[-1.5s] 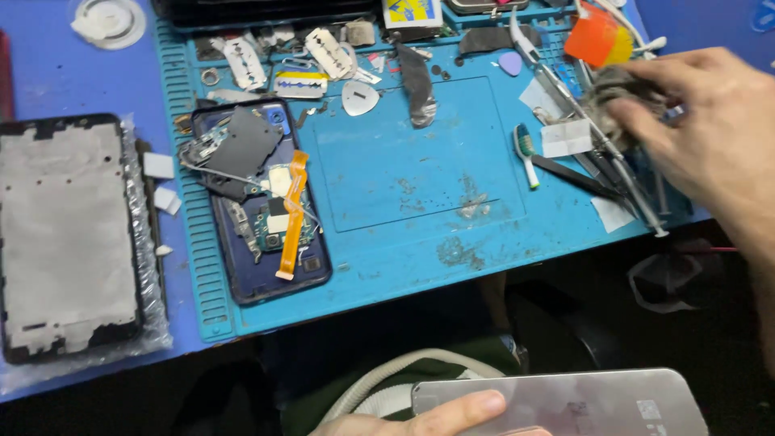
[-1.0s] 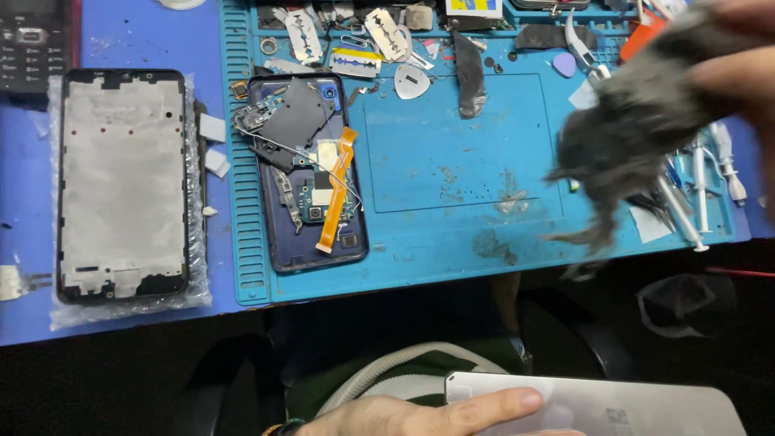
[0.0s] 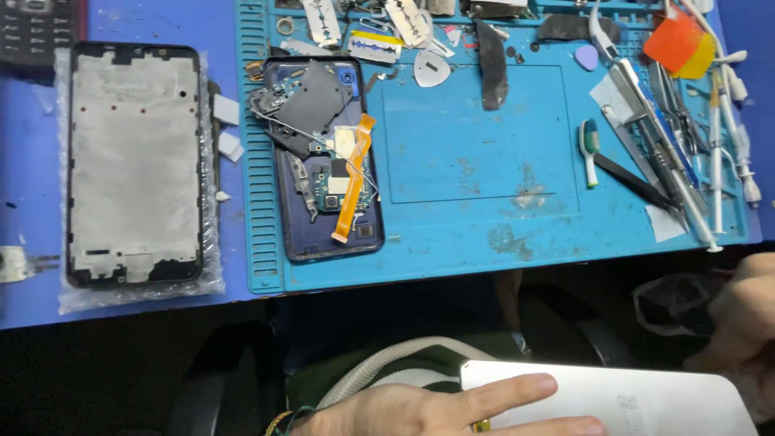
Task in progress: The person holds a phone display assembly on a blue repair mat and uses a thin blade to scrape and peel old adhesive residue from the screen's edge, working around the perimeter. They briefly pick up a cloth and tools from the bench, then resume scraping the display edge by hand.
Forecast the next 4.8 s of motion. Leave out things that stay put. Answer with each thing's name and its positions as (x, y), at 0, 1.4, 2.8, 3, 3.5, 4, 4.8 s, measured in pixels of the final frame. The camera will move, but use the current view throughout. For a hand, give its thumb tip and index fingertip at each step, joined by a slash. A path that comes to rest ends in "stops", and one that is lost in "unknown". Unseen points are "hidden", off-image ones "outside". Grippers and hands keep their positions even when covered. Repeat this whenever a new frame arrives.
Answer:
grey cleaning cloth: hidden outside (717, 78) stops
phone display assembly: (605, 402) (557, 365) (512, 192) (501, 204) (489, 221) (493, 218) (491, 213)
metal-handled scalpel: (667, 157) (667, 157) (667, 157) (667, 157) (667, 157) (667, 157) (690, 134)
black tweezers: (634, 184) (634, 184) (634, 184) (634, 184) (634, 184) (650, 178) (631, 148)
white toothbrush head: (589, 153) (589, 153) (589, 153) (589, 153) (589, 153) (608, 162) (605, 144)
left hand: (495, 406)/(562, 431) (478, 389)/(516, 383) (520, 212)/(556, 171) (510, 234)/(551, 185) (545, 256)/(572, 220) (545, 254)/(570, 217) (545, 245)/(575, 218)
right hand: (694, 311)/(686, 305) (714, 353)/(649, 352) (635, 207)/(640, 171) (714, 178)/(709, 158) (657, 199)/(661, 176) (656, 199)/(669, 175) (708, 140)/(715, 113)

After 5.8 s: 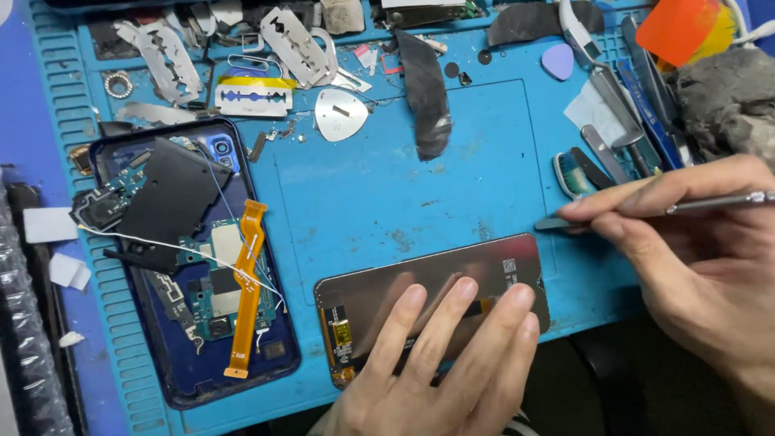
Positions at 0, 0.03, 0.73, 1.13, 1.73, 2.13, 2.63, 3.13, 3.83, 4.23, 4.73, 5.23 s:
phone display assembly: (432, 309) (433, 308) (413, 316) (419, 316) (428, 315) (428, 313) (429, 313) (433, 313) (427, 310) stops
metal-handled scalpel: (684, 207) (676, 208) (630, 247) (659, 230) (635, 226) (613, 230) (610, 228) (647, 228) (623, 219) (645, 217) (616, 224) (604, 222)
left hand: (513, 340)/(531, 320) (513, 334)/(530, 312) (518, 325)/(536, 285) (497, 323)/(509, 301) (496, 328)/(518, 296) (505, 314)/(513, 287) (504, 315)/(513, 289) (506, 318)/(516, 289) (499, 316)/(507, 288) stops
right hand: (606, 219)/(654, 185) (602, 220)/(645, 184) (581, 246)/(583, 230) (609, 234)/(573, 239) (623, 233)/(603, 222) (602, 233)/(593, 218) (601, 227)/(589, 226) (624, 220)/(590, 228) (605, 225)/(571, 228) (612, 215)/(576, 224) (596, 214)/(576, 222) (600, 221)/(589, 224)

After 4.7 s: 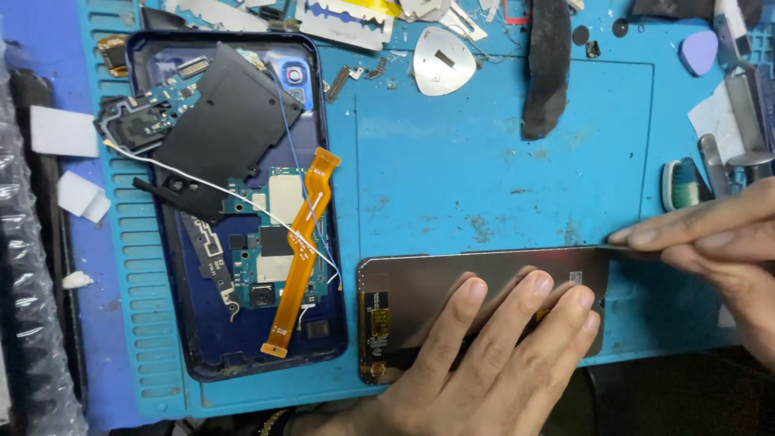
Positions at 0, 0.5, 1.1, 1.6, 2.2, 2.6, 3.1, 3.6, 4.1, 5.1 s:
metal-handled scalpel: (727, 257) (714, 251) (726, 242) (732, 242) (716, 241) (696, 242) (679, 242) (697, 241) (719, 236) (675, 243)
left hand: (574, 336)/(595, 310) (568, 336)/(591, 309) (573, 338)/(593, 311) (569, 343)/(591, 313) (567, 342)/(586, 311) (565, 343)/(587, 306) (557, 339)/(577, 303) (565, 343)/(586, 306) (567, 338)/(582, 313) (568, 346)/(592, 314)
right hand: (678, 235)/(651, 238) (680, 244)/(668, 244) (643, 233)/(617, 231) (664, 230)/(623, 230) (633, 235)/(603, 231) (607, 231)/(584, 237) (605, 234)/(582, 241) (607, 238)/(598, 250) (639, 225)/(606, 228) (589, 256)/(612, 241)

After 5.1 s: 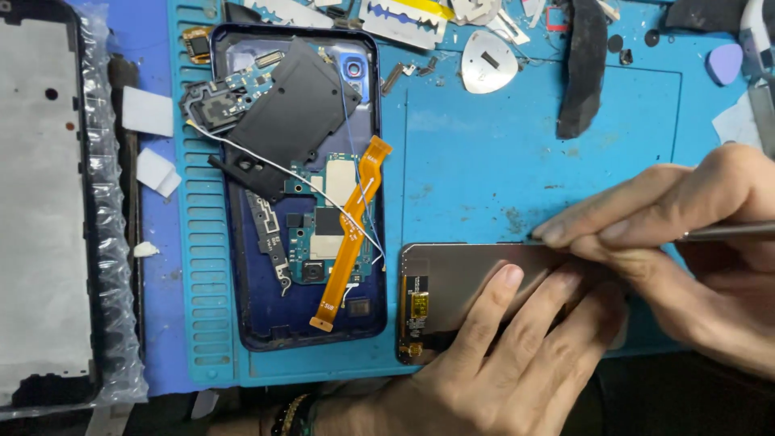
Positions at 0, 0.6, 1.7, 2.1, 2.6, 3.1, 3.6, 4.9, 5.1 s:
metal-handled scalpel: (690, 235) (702, 240) (730, 257) (738, 255) (720, 253) (745, 261) (733, 258) stops
right hand: (609, 247)/(631, 233) (619, 233)/(606, 244) (683, 238)/(649, 240) (700, 235)/(699, 230) (645, 245)/(619, 247) (716, 240)/(691, 239) (671, 236)/(640, 242) (667, 240)/(640, 243) (653, 242)/(638, 249)

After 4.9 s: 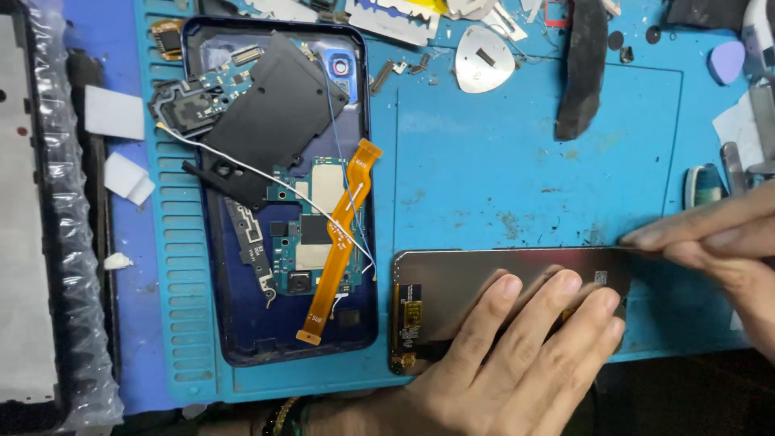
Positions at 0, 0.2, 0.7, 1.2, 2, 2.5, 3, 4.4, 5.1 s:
phone display assembly: (509, 310) (506, 309) (500, 312) (501, 305) (500, 304) (502, 304) (499, 306) (497, 302) (496, 301)
metal-handled scalpel: (733, 254) (733, 252) (675, 246) (667, 237) (669, 249) (655, 247) stops
left hand: (588, 341)/(615, 309) (585, 336)/(610, 307) (581, 321)/(604, 294) (572, 318)/(597, 295) (575, 319)/(599, 286) (581, 321)/(600, 285) (581, 316)/(598, 283) (575, 319)/(592, 280) (574, 311)/(591, 277)
right hand: (661, 239)/(634, 241) (648, 241)/(632, 248) (585, 248)/(581, 260) (575, 246)/(577, 258) (614, 244)/(619, 235) (584, 243)/(603, 243) (579, 241)/(577, 251) (600, 235)/(586, 238) (596, 239)/(607, 236)

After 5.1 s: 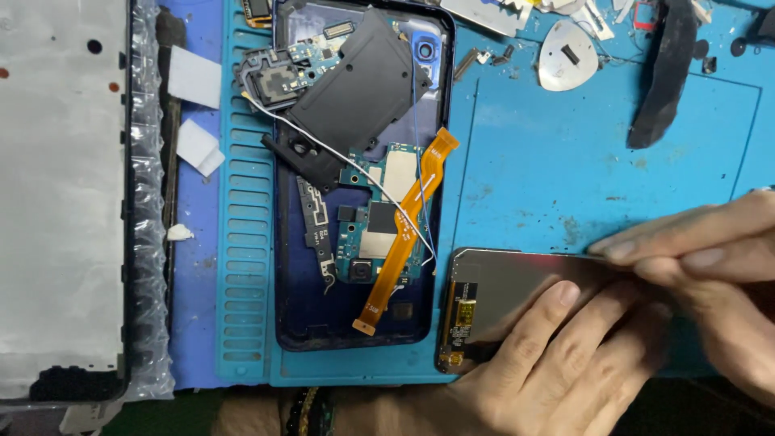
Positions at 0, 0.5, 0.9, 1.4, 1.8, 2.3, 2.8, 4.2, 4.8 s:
metal-handled scalpel: (721, 274) (715, 276) (706, 281) (707, 282) (721, 282) (720, 275) (725, 275) (738, 281) (757, 288)
left hand: (643, 334)/(666, 301) (633, 313)/(665, 297) (650, 338)/(674, 302) (647, 336)/(673, 300) (649, 341)/(670, 302) (640, 333)/(664, 304) (637, 335)/(668, 303) (642, 344)/(669, 312) (651, 359)/(673, 324)
right hand: (654, 260)/(669, 258) (661, 259)/(668, 254) (649, 276)/(660, 273) (645, 270)/(664, 275) (644, 260)/(639, 274) (664, 259)/(643, 264) (652, 268)/(668, 260) (649, 267)/(631, 270) (698, 277)/(665, 271)

